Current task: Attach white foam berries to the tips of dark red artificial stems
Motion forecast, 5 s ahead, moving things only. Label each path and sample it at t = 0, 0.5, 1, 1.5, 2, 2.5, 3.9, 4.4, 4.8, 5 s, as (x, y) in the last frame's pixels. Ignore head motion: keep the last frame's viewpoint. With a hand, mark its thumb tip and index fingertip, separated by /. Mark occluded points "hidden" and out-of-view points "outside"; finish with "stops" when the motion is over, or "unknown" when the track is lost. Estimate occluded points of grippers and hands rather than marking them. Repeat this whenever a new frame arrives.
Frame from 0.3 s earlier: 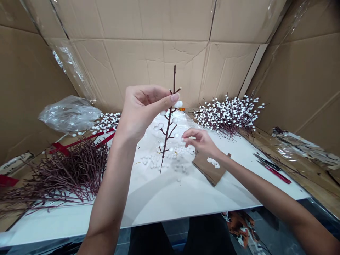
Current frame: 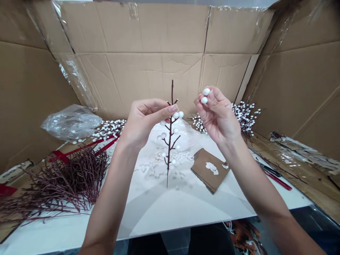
dark red stem with white berries: (170, 135) (168, 142) (171, 140) (168, 140) (165, 140) (165, 139) stops
white foam berry: (176, 115) (178, 119) (182, 120) (180, 121) stops
white foam berry: (206, 91) (191, 97) (188, 101) (184, 103) (182, 105) (180, 106) (179, 107) (178, 106) (178, 105) (181, 105)
white foam berry: (204, 100) (191, 105) (190, 107) (186, 110) hidden hidden (180, 114) (178, 114) (179, 112) (182, 112)
left hand: (178, 109)/(174, 113) (181, 112)/(177, 115) (185, 114)/(182, 114) (185, 115)/(183, 117) (186, 116)/(181, 117) (184, 117)/(178, 119) (183, 115)/(176, 119) (179, 115)/(177, 117) (180, 113)/(178, 117) (184, 114)/(178, 119)
right hand: (201, 97)/(200, 96) (190, 100)/(194, 98) (188, 102)/(192, 100) (185, 105)/(189, 106) (182, 106)/(187, 109) (180, 108)/(185, 109) (178, 108)/(179, 104) (177, 108)/(178, 105) (178, 107)/(179, 103) (180, 107)/(180, 100)

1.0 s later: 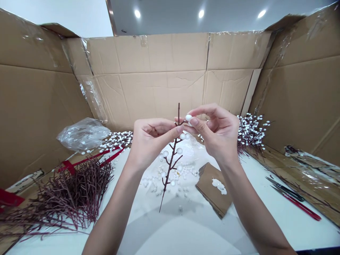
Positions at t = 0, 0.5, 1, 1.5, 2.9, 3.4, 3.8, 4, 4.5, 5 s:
dark red stem with white berries: (172, 157) (168, 157) (166, 157) (167, 154) (166, 152) (165, 153) (165, 153) (166, 153) (166, 154) (164, 156)
white foam berry: (189, 118) (185, 119) (183, 121) (181, 122) (180, 123) (179, 122) (180, 120) (183, 121) (184, 123) (182, 124)
white foam berry: (190, 124) (187, 126) hidden hidden (182, 129) stops
left hand: (186, 130)/(183, 130) (186, 131)/(183, 133) (187, 132)/(182, 133) (185, 132)/(179, 134) (185, 131)/(178, 134) (181, 130)/(179, 133) (182, 128)/(179, 132) (186, 130)/(179, 135) (186, 131)/(182, 135) (184, 131)/(179, 138)
right hand: (188, 119)/(192, 117) (185, 121)/(190, 123) (183, 122)/(188, 125) (181, 124)/(186, 125) (180, 124)/(180, 120) (178, 124)/(180, 120) (179, 123)/(180, 118) (181, 123)/(182, 116) (183, 124)/(184, 121) (182, 125)/(184, 122)

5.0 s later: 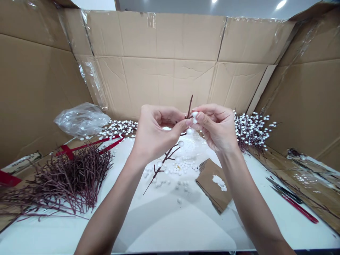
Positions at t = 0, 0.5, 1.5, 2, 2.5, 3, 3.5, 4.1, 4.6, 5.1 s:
dark red stem with white berries: (171, 148) (170, 147) (171, 145) (193, 161) (191, 141) (184, 137) stops
white foam berry: (190, 131) (187, 129) (187, 128) (196, 127) (192, 131) (185, 124) (177, 115) (175, 117) stops
white foam berry: (194, 114) (191, 114) (190, 111) (196, 111) (195, 100) (188, 96) (191, 97) (190, 100) stops
white foam berry: (194, 120) (191, 121) (191, 120) (198, 116) (220, 103) (211, 102) (203, 105) (199, 108) (197, 110) (194, 109)
left hand: (196, 122)/(189, 129) (191, 120)/(187, 128) (192, 120)/(188, 124) (192, 109)/(194, 119) (196, 107)/(192, 116) (191, 103)/(189, 113) (199, 105)/(193, 119) (197, 105)/(192, 122) (200, 105)/(192, 121) (196, 104)/(189, 122)
right hand: (194, 116)/(197, 112) (190, 114)/(192, 112) (190, 112)/(191, 110) (197, 112)/(198, 107) (226, 91)/(215, 101) (211, 104)/(212, 99) (206, 105)/(208, 106) (200, 110)/(204, 109) (198, 110)/(202, 108) (195, 110)/(198, 109)

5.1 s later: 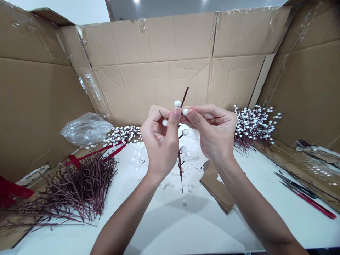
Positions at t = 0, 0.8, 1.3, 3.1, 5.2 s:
dark red stem with white berries: (179, 142) (179, 142) (179, 147) (243, 128) hidden
left hand: (186, 107)/(182, 125) (183, 106)/(181, 125) (181, 105)/(180, 123) (143, 99)/(141, 97) (147, 205)/(148, 196)
right hand: (186, 113)/(190, 111) (184, 113)/(187, 111) (187, 109)/(186, 108) (237, 129)/(237, 127) (68, 180)/(75, 174)

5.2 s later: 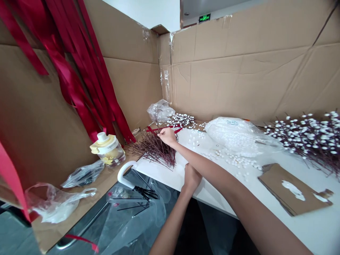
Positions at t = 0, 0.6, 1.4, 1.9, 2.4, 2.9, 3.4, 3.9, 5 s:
bare dark red stem: hidden (210, 109) (240, 128) (242, 132) (271, 136) (334, 155) outside outside outside
left hand: (207, 168)/(206, 162) (204, 163)/(205, 153) (247, 158)/(240, 160) (247, 163)/(242, 164) (271, 164)/(260, 164) (322, 187)/(305, 183) (334, 196)/(328, 190) outside outside
right hand: (157, 134)/(158, 133) (207, 120)/(208, 124) (275, 138)/(271, 139) (335, 135)/(326, 133) outside outside outside outside outside

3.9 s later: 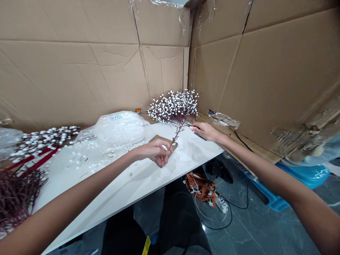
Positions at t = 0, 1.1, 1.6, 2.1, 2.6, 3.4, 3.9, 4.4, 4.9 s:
red utility knife: (194, 127) (193, 132) (193, 131) (192, 132) stops
left hand: (174, 154)/(172, 155) (175, 155)/(170, 156) (175, 153)/(172, 154) (181, 151)/(176, 151) (182, 151)/(177, 151) (179, 155)/(177, 153) (179, 154)/(176, 152) (175, 156)/(176, 152) (177, 155)/(177, 151)
right hand: (190, 127)/(195, 133) (190, 133)/(193, 137) (190, 132)/(195, 138) (188, 131)/(197, 138) (187, 135)/(197, 139) stops

